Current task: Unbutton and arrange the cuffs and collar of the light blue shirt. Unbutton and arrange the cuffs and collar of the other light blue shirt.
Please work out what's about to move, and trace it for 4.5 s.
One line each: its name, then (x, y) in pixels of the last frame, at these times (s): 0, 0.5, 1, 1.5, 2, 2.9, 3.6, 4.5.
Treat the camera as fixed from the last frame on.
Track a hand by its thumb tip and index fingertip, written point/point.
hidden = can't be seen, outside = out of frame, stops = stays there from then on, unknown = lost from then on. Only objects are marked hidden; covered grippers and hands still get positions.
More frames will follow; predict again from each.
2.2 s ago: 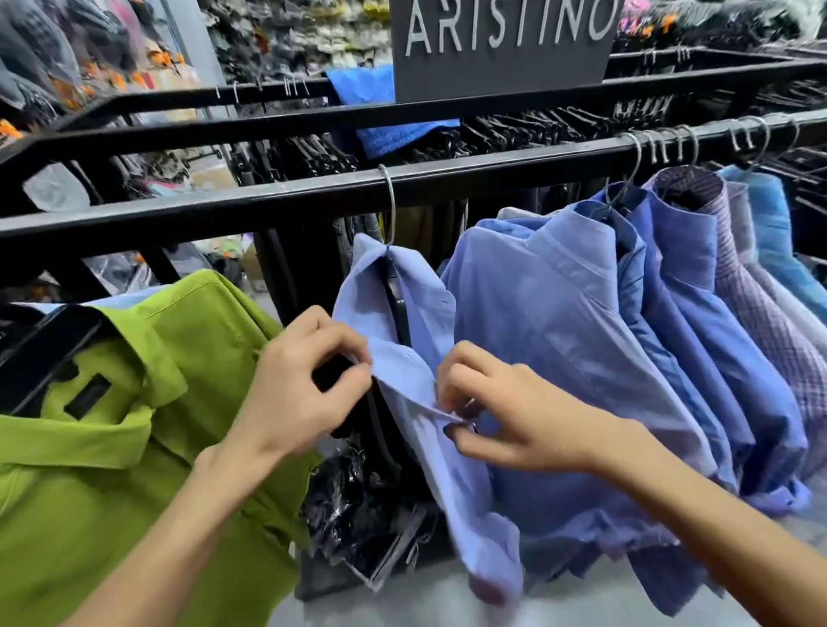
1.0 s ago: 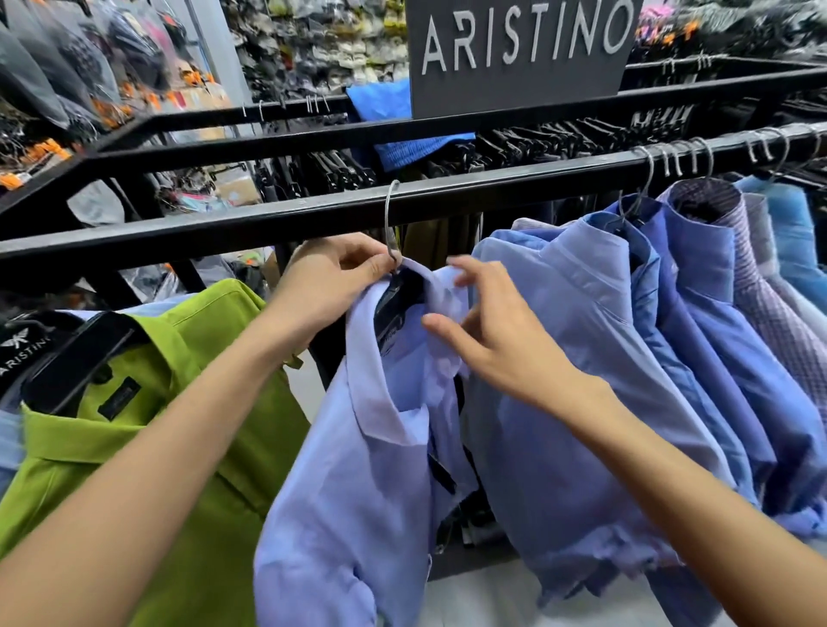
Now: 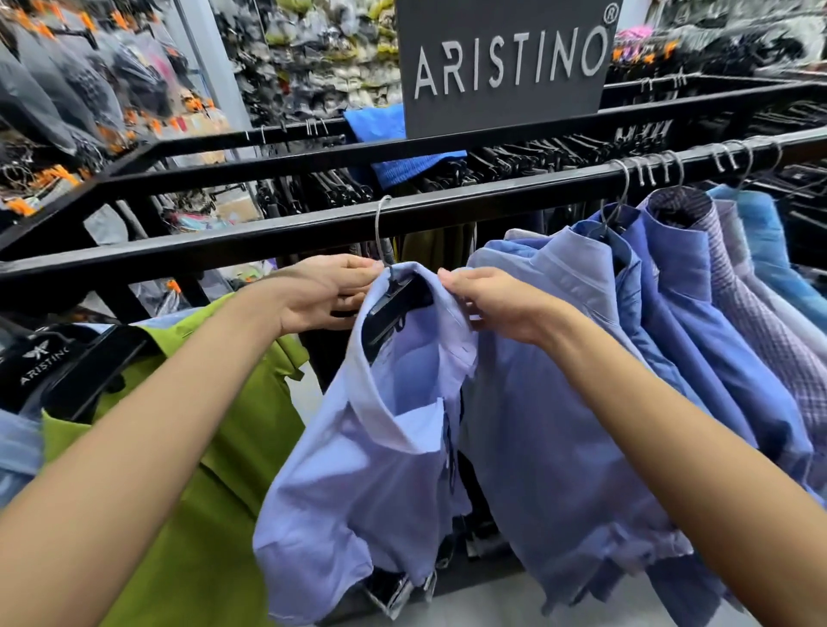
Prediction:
light blue shirt with black tag: (377, 459) (380, 459) (369, 451) (355, 464) (328, 472) (249, 529) (219, 479) (219, 479)
plain light blue shirt: (575, 420) (575, 420) (575, 420) (575, 420) (575, 420) (575, 420) (575, 420) (635, 364)
left hand: (389, 268)/(392, 278) (405, 363)/(373, 347) (359, 321)/(338, 322) (356, 381)/(343, 351) (289, 373)/(251, 396) (114, 459)/(77, 484) (296, 393)/(276, 407) (690, 507)/(688, 491)
right hand: (437, 275)/(441, 300) (432, 289)/(426, 270) (443, 275)/(433, 267) (441, 318)/(418, 297) (466, 329)/(476, 327) (132, 378)/(131, 332) (286, 377)/(264, 346) (681, 454)/(661, 410)

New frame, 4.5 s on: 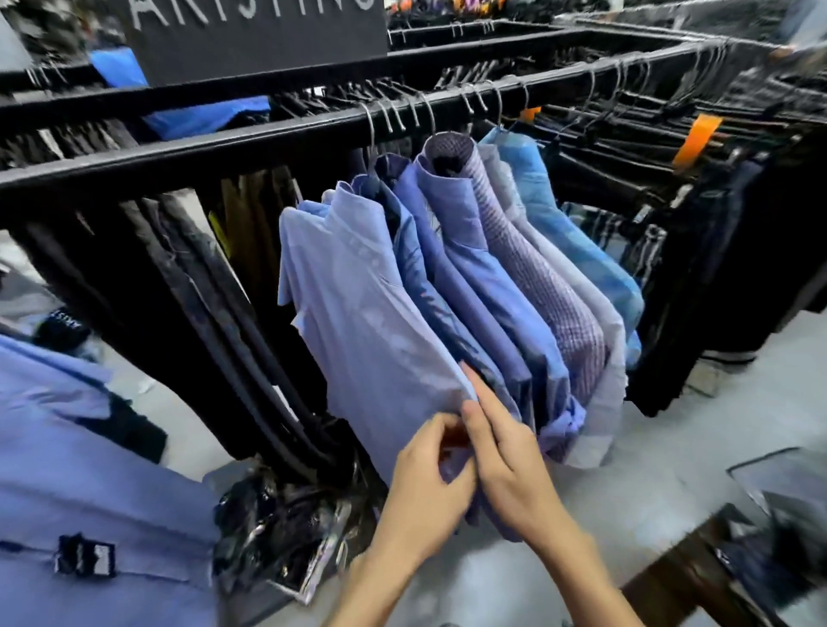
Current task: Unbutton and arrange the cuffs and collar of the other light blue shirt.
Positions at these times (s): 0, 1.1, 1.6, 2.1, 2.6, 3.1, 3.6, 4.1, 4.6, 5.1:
plain light blue shirt: (381, 330) (308, 559) outside outside outside outside outside (320, 581) (363, 454) (397, 393)
left hand: (479, 450)/(479, 435) outside outside outside outside outside outside outside (375, 577)/(384, 555) (350, 301)/(365, 274)
right hand: (465, 403)/(451, 363) outside outside outside outside outside outside outside (402, 468)/(415, 408) (360, 292)/(370, 248)

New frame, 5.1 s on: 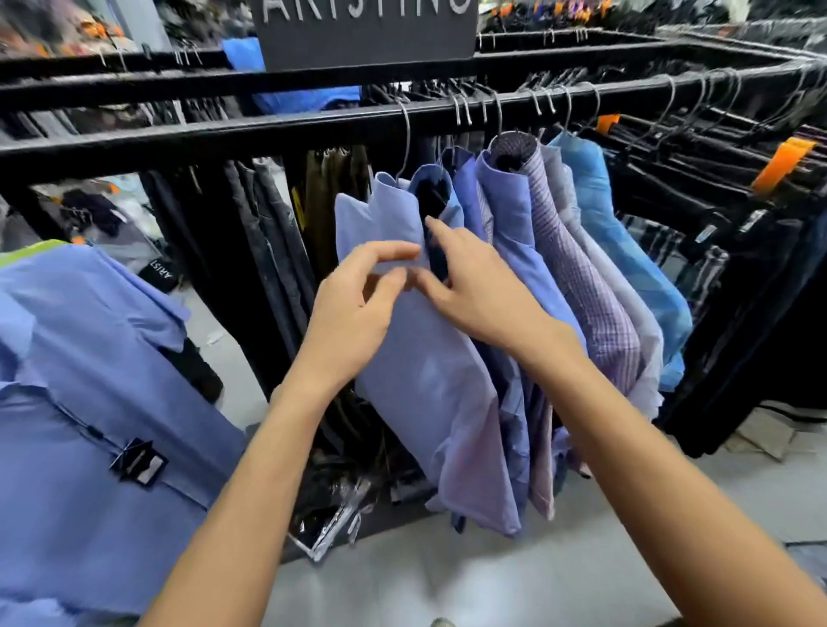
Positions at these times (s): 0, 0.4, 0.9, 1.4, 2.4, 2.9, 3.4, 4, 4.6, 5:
plain light blue shirt: (426, 362) (398, 364) (300, 359) (292, 368) (333, 374) (317, 382) (273, 365) (269, 358) (283, 356) (298, 368)
left hand: (399, 271)/(416, 250) (359, 216)/(378, 190) (260, 215)/(264, 216) (246, 251)/(250, 246) (265, 257)/(271, 274) (265, 269)/(267, 282) (257, 275)/(238, 289) (240, 272)/(229, 292) (255, 278)/(223, 290) (275, 271)/(239, 276)
right hand: (409, 267)/(424, 231) (377, 277)/(392, 260) (265, 286)/(268, 229) (292, 286)/(284, 258) (322, 276)/(300, 271) (308, 294)/(310, 284) (320, 250)/(294, 226) (250, 218)/(239, 207) (267, 214)/(255, 219) (257, 211)/(269, 238)

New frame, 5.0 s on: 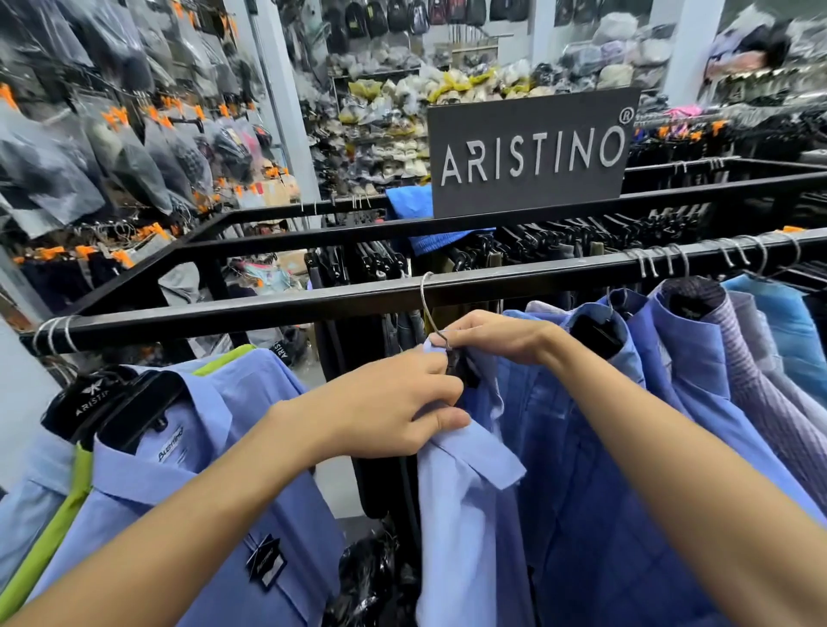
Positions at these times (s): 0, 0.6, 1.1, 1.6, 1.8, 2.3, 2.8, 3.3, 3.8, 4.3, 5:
plain light blue shirt: (468, 511) (424, 513) (425, 506) (438, 512) (430, 517) (411, 511) (417, 513) (399, 502) (309, 519) (211, 578) (336, 515)
left hand: (463, 411)/(430, 413) (436, 445)/(416, 443) (444, 436)/(417, 437) (455, 445)/(428, 446) (454, 449)/(428, 454) (432, 432)/(419, 412) (433, 426)/(416, 383) (389, 414)/(374, 392) (256, 438)/(247, 411) (156, 487)/(154, 460) (177, 481)/(189, 454)
right hand: (429, 340)/(438, 365) (418, 346)/(441, 349) (441, 349)/(443, 352) (437, 340)/(460, 331) (448, 343)/(467, 340) (438, 379)/(442, 357) (429, 405)/(428, 363) (384, 394)/(372, 401) (253, 415)/(257, 401) (173, 422)/(196, 435) (211, 445)/(211, 416)

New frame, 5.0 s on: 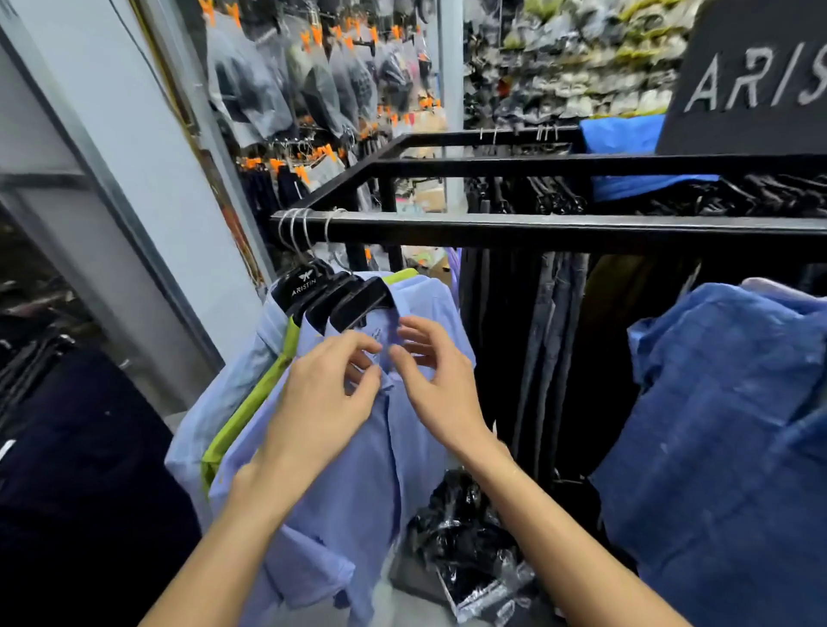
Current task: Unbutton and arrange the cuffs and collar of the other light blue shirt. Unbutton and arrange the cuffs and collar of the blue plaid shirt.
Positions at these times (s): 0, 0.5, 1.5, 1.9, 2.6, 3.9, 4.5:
blue plaid shirt: (730, 452) (730, 452) outside outside outside outside outside
left hand: (370, 371)/(383, 351) (561, 405)/(569, 390) outside outside outside (633, 329)/(639, 334) (642, 347)/(646, 352)
right hand: (396, 349)/(398, 322) (574, 399)/(585, 370) outside outside outside (639, 388)/(650, 364) (645, 376)/(663, 355)

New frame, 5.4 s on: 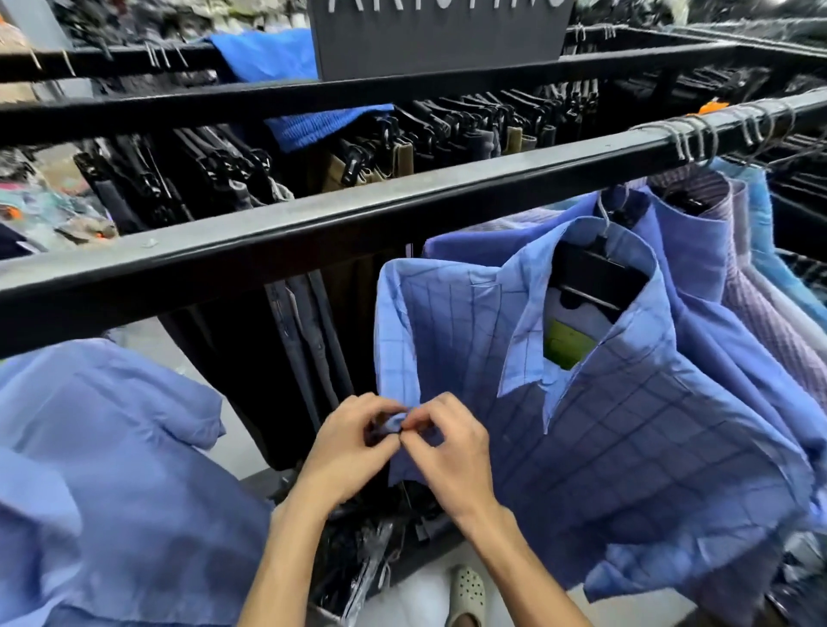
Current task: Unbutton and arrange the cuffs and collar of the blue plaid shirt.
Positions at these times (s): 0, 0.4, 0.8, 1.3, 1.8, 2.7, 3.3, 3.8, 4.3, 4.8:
blue plaid shirt: (581, 427) (592, 427) (579, 438) (573, 452) (575, 431) (572, 397) (583, 437) (557, 487) (576, 514) (585, 526)
left hand: (396, 437)/(410, 417) (401, 478)/(415, 469) (379, 528)/(386, 533) (291, 492)/(303, 483) (349, 484)/(361, 483) (547, 242)/(546, 220) (495, 243)/(503, 248) (464, 252)/(475, 243) (457, 292)/(453, 249) (415, 324)/(426, 293)
right hand: (404, 430)/(405, 426) (429, 461)/(424, 455) (401, 510)/(395, 484) (403, 527)/(409, 524) (416, 514)/(407, 499) (606, 277)/(661, 252) (610, 295)/(595, 288) (605, 350)/(590, 340) (605, 374)/(653, 346) (604, 399)/(627, 370)

